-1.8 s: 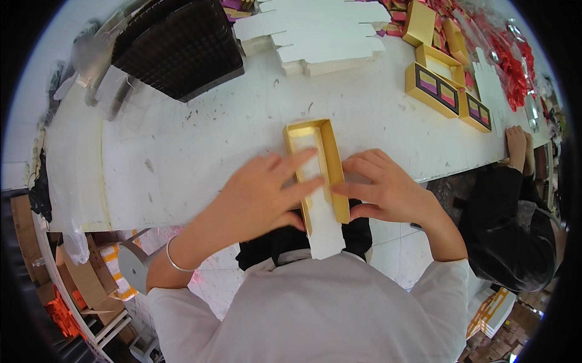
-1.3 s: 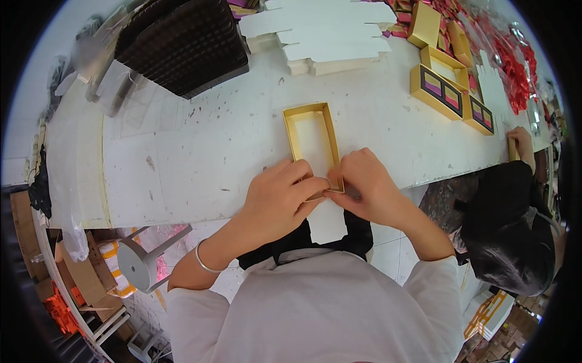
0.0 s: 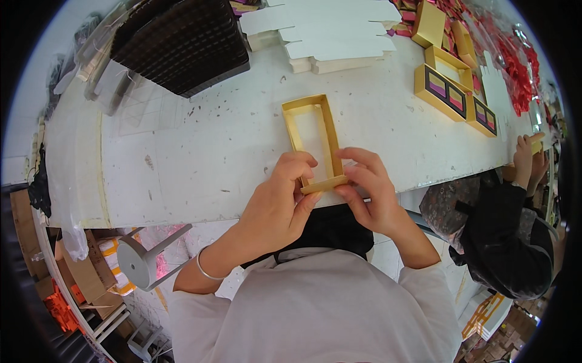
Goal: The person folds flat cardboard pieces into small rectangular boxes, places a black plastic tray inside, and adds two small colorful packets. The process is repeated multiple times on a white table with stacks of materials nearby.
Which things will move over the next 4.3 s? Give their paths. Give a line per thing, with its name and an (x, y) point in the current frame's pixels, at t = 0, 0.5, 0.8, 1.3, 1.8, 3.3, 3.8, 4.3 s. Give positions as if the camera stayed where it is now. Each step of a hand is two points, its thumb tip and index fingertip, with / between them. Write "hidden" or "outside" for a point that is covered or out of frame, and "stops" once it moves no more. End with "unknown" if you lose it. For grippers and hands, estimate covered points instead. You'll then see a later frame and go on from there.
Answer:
gold cardboard box: (314, 143) (304, 133) (305, 138) (309, 150) (305, 154) (356, 132) (342, 134) (355, 135)
black plastic tray: hidden hidden hidden hidden hidden hidden (383, 125) (397, 103)
small stack of black plastic trays: hidden hidden hidden hidden outside outside (381, 129) (390, 110)
left hand: (317, 192)/(309, 174) (313, 185)/(318, 162) (312, 191)/(315, 184) (286, 170)/(308, 118) (279, 174)/(288, 122) (326, 159)/(330, 110) (322, 155)/(328, 102) (330, 141)/(327, 86)
right hand: (337, 187)/(333, 166) (335, 190)/(327, 171) (337, 187)/(333, 183) (350, 178)/(346, 175) (339, 198)/(345, 189) outside (394, 104)/(390, 115) (410, 83)/(389, 89)

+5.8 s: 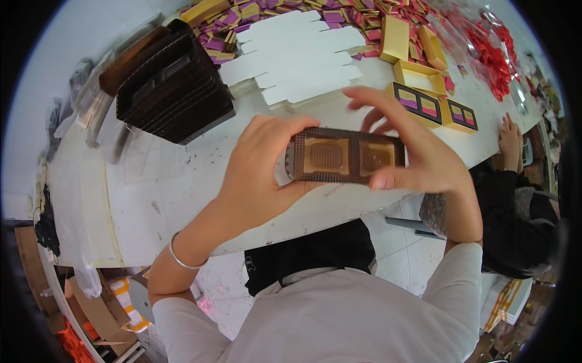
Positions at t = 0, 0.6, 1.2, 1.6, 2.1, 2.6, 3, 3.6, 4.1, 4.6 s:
gold cardboard box: (341, 163) (327, 166) (317, 175) (323, 174) (323, 161) (323, 161) (321, 161) (323, 158) (321, 157) (325, 161)
black plastic tray: (346, 157) (324, 163) (315, 171) (321, 170) (324, 155) (319, 155) (318, 157) (326, 151) stops
purple and gold packet: hidden hidden hidden hidden hidden (354, 14) (314, 146) (306, 161) (304, 156) (308, 161)
left hand: (317, 181)/(318, 126) (305, 189)/(314, 134) (294, 194)/(308, 145) (300, 199)/(307, 145) (307, 192)/(299, 142) (303, 189)/(296, 142) (304, 188)/(298, 138) (305, 191)/(295, 142) stops
right hand: (362, 174)/(343, 134) (340, 194)/(323, 162) (368, 187)/(354, 176) (354, 224)/(350, 181) (348, 28)/(347, 16) (364, 20)/(346, 16) (332, 147)/(317, 134) (320, 189)/(318, 174) (309, 169)/(312, 161) (360, 26)/(363, 19)

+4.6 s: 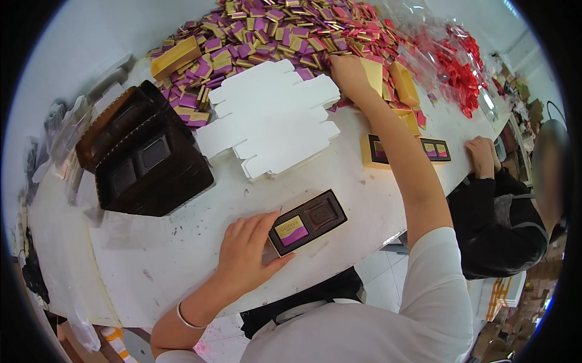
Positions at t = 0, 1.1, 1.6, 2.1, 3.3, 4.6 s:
gold cardboard box: (306, 225) (305, 225) (304, 226) (330, 223) (390, 152) (390, 152)
black plastic tray: (307, 222) (307, 223) (305, 225) (332, 223) (394, 150) (394, 150)
purple and gold packet: (291, 231) (292, 228) (292, 228) (318, 225) (384, 148) (384, 148)
pink and gold packet: hidden (325, 224) (321, 218) (345, 217) (404, 153) (404, 153)
gold cardboard box: hidden hidden (210, 109) (210, 109) (266, 122) (285, 257)
left hand: (289, 253)/(276, 213) (287, 251)/(279, 210) (287, 252)/(280, 211) (299, 263)/(292, 216) (195, 229)/(185, 207) (275, 232)/(270, 221)
right hand: (328, 68)/(332, 60) (346, 231)/(337, 224) (330, 228)/(333, 219) (344, 240)/(346, 210) (283, 163)/(297, 152) (290, 218)/(285, 218)

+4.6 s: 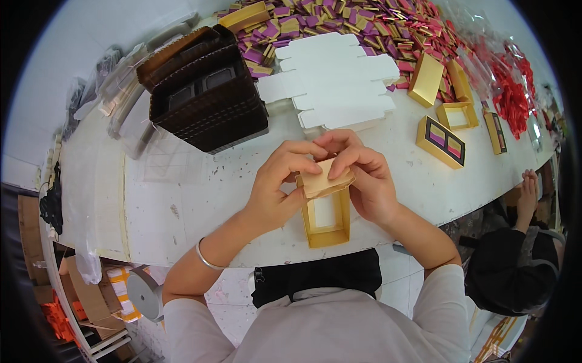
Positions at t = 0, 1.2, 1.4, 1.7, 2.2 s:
gold cardboard box: (326, 207) (315, 190) (320, 188) (312, 197) (284, 198)
left hand: (320, 185)/(319, 170) (300, 171)/(299, 141) (313, 175)/(302, 124) (294, 166)/(300, 120) (287, 144)/(317, 136)
right hand: (339, 174)/(336, 167) (316, 157)/(306, 138) (321, 149)/(317, 139) (314, 154)/(314, 147) (304, 158)/(297, 147)

